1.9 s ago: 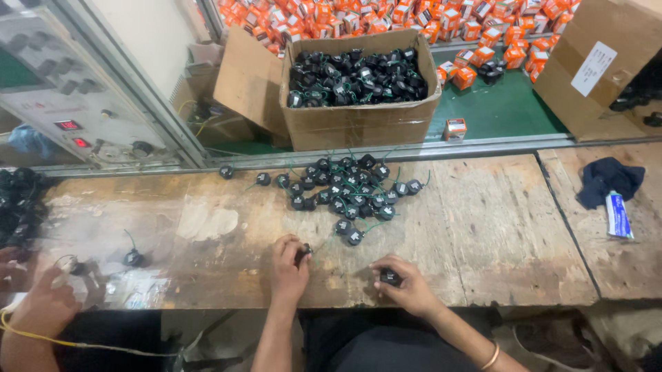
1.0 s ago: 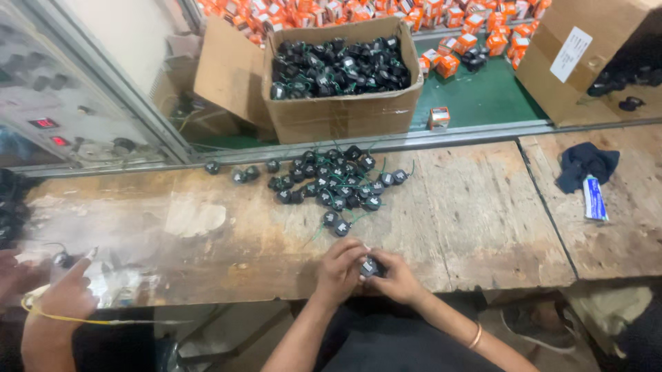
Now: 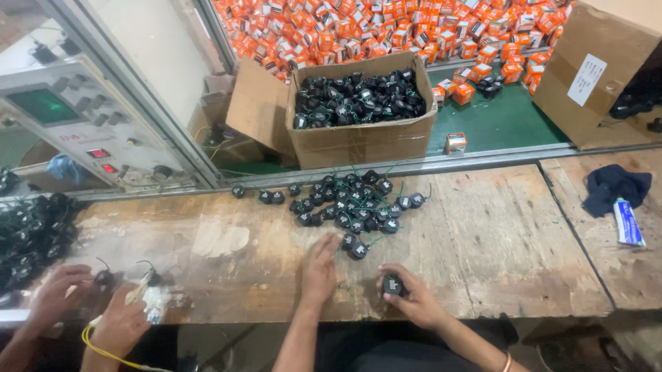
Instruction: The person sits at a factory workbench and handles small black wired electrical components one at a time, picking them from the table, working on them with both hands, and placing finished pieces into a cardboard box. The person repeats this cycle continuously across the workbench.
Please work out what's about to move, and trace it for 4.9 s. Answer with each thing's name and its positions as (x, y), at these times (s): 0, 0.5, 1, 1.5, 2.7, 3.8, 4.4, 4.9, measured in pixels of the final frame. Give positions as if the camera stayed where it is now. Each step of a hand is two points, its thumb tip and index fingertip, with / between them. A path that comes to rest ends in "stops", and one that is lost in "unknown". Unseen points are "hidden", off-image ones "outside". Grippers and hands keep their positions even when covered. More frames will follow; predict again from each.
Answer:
black wired component: (349, 241) (335, 264) (390, 287) (389, 294) (407, 285) (405, 294) hidden hidden
black wired component: (358, 250) (358, 250) (358, 250) (358, 250) (328, 254) (383, 287) hidden hidden
black wired component: hidden hidden (355, 223) (355, 223) (355, 223) (355, 223) (352, 241) (350, 255)
left hand: (331, 255)/(336, 239) (330, 256)/(321, 242) (377, 285)/(376, 279) (379, 280)/(368, 273) (328, 245)/(332, 239) (351, 256)/(341, 241) (359, 254)/(357, 246) (348, 256)/(349, 250)
right hand: (387, 297)/(381, 273) (385, 291)/(382, 270) (382, 301)/(381, 284) (381, 303)/(382, 285) (382, 293)/(380, 269) (381, 296)/(382, 273) (357, 111)/(366, 82) (372, 192)/(372, 171)

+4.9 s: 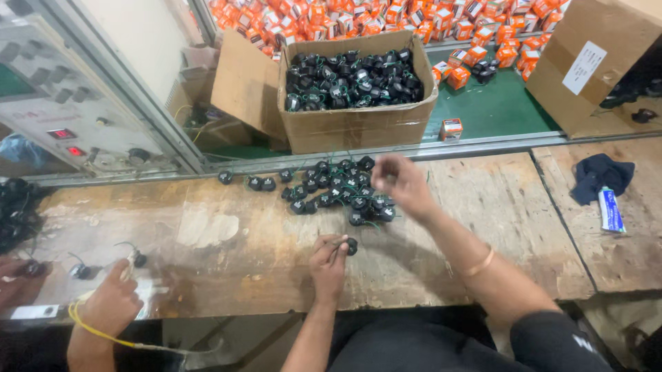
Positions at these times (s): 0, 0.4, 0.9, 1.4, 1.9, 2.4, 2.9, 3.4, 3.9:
black wired component: (351, 246) (406, 272) (400, 278) (397, 279) (403, 274) (410, 273) hidden hidden hidden
black wired component: (356, 218) (356, 218) (356, 218) (356, 218) (373, 245) (392, 273) (397, 271) (406, 267) (409, 270)
black wired component: hidden hidden hidden hidden hidden (373, 222) (373, 222) (368, 223) (342, 241)
left hand: (347, 246)/(348, 239) (404, 261)/(404, 248) (394, 272)/(394, 269) (393, 268)/(395, 257) (368, 231)/(373, 220) (383, 255)/(391, 251) (389, 272)/(386, 264) (375, 229)/(370, 217) (354, 244)/(343, 236)
right hand: (375, 181)/(376, 159) (390, 282)/(387, 261) (386, 287)/(384, 276) (387, 288)/(389, 279) (395, 287)/(389, 264) (392, 285)/(389, 250) (389, 285)/(389, 270) (395, 282)/(393, 261) (394, 276)/(391, 263)

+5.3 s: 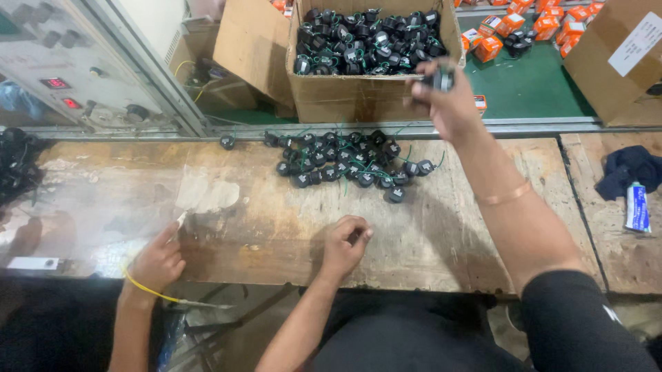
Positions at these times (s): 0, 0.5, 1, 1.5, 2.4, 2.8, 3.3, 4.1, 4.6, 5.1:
black wired component: (314, 177) (314, 177) (325, 187) (350, 219) (395, 263) (398, 257) (395, 257) hidden hidden hidden
black wired component: hidden hidden hidden hidden (336, 226) (334, 225) (385, 241) (400, 265) (400, 259) (391, 263)
black wired component: (330, 174) (330, 174) (342, 191) (352, 200) stops
black wired component: (302, 180) (302, 180) (309, 188) (365, 203) stops
left hand: (369, 230)/(364, 228) (352, 220)/(343, 210) (333, 202)/(324, 189) (356, 210)/(358, 210) (330, 230)/(323, 216) (337, 229)/(333, 216) (384, 245)/(378, 238) (394, 261)/(398, 258) (394, 257)/(398, 254) (383, 246)/(389, 240)
right hand: (414, 90)/(431, 68) (413, 119)/(415, 105) (386, 269)/(378, 248) (389, 262)/(398, 219) (382, 275)/(379, 253) (386, 269)/(383, 240) (387, 264)/(387, 229) (384, 274)/(383, 246) (392, 267)/(393, 231) (386, 275)/(379, 249)

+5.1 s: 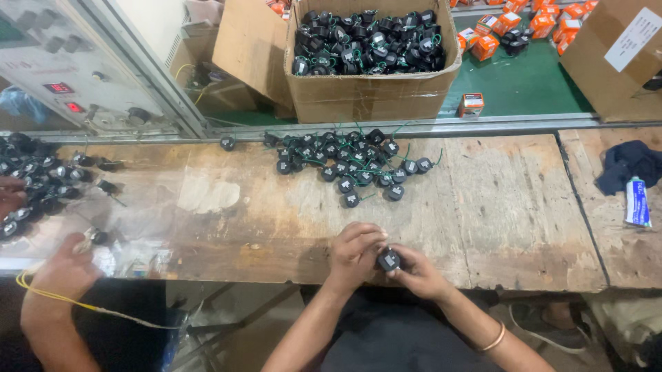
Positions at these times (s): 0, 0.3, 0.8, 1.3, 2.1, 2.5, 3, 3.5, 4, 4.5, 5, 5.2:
black wired component: (351, 198) (351, 198) (354, 199) (369, 214) (395, 248) (396, 261) (392, 273) (386, 277) (395, 269) (394, 279) (398, 272) (400, 266)
black wired component: (228, 143) (228, 143) (228, 143) (228, 143) (228, 143) (228, 143) (228, 143) (228, 143) (228, 143) (228, 143) (238, 135) (242, 132)
left hand: (381, 243)/(386, 236) (385, 258)/(375, 250) (361, 216)/(353, 201) (345, 231)/(353, 210) (390, 230)/(390, 223) (382, 253)/(384, 243) (389, 245)/(395, 239) (390, 272)/(380, 261) (394, 261)/(384, 251) (301, 220)/(295, 215) (270, 140)/(239, 121) (285, 132)/(268, 119)
right hand: (385, 272)/(378, 246) (384, 270)/(381, 248) (387, 265)/(384, 241) (388, 262)/(380, 256) (384, 262)/(383, 231) (384, 274)/(380, 243) (381, 286)/(376, 262) (376, 284)/(374, 267) (380, 277)/(380, 264) (373, 287)/(379, 277) (375, 280)/(380, 271) (376, 273)/(381, 265)

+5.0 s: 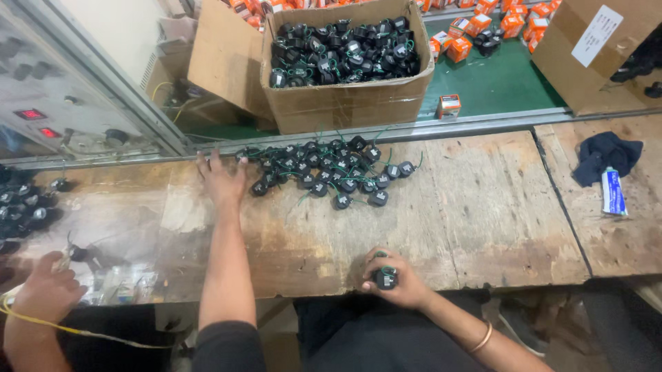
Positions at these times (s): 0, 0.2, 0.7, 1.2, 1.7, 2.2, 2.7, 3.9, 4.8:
black wired component: hidden hidden (234, 169) (234, 169) (251, 165) hidden hidden hidden hidden
black wired component: hidden hidden hidden hidden hidden hidden (339, 235) (315, 245) (367, 271)
left hand: (251, 154)/(217, 138) (265, 146)/(248, 133) (322, 208)/(301, 185) (294, 191)/(276, 176) (272, 152)/(244, 143) (344, 198)/(323, 182) (341, 241)/(338, 224) (315, 237)/(319, 232) (357, 255)/(358, 253)
right hand: (363, 288)/(369, 278) (365, 281)/(369, 272) (365, 279)/(369, 271) (359, 284)/(364, 276) (361, 284)/(365, 275) (359, 286)/(364, 276) (363, 285)/(366, 273) (368, 279)/(364, 256) (365, 288)/(367, 260)

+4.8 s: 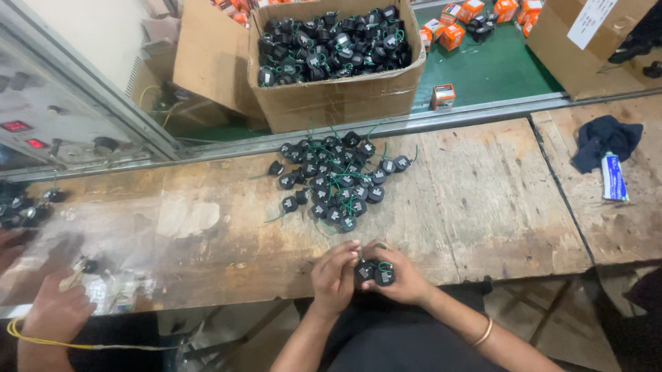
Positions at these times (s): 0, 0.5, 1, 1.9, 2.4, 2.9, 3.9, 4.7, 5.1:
black wired component: (384, 274) (381, 275) (396, 227) hidden hidden hidden hidden hidden hidden
black wired component: (365, 270) (365, 271) (382, 242) hidden hidden hidden hidden hidden hidden
black wired component: hidden hidden hidden hidden (317, 211) (318, 219) (377, 264) stops
black wired component: hidden hidden hidden (225, 184) (225, 184) (225, 184) (225, 184) (225, 184) (257, 194)
left hand: (353, 255)/(355, 252) (366, 263)/(355, 263) (328, 237)/(322, 228) (334, 237)/(333, 216) (325, 237)/(332, 222) (325, 235)/(329, 224) (362, 266)/(364, 257) (272, 206)/(257, 196) (267, 192)/(259, 179)
right hand: (363, 287)/(365, 258) (359, 286)/(363, 261) (396, 240)/(383, 219) (348, 73)/(334, 62) (336, 85)/(328, 74) (372, 276)/(366, 272) (369, 272)/(367, 245) (366, 276)/(371, 259) (376, 273)/(365, 252)

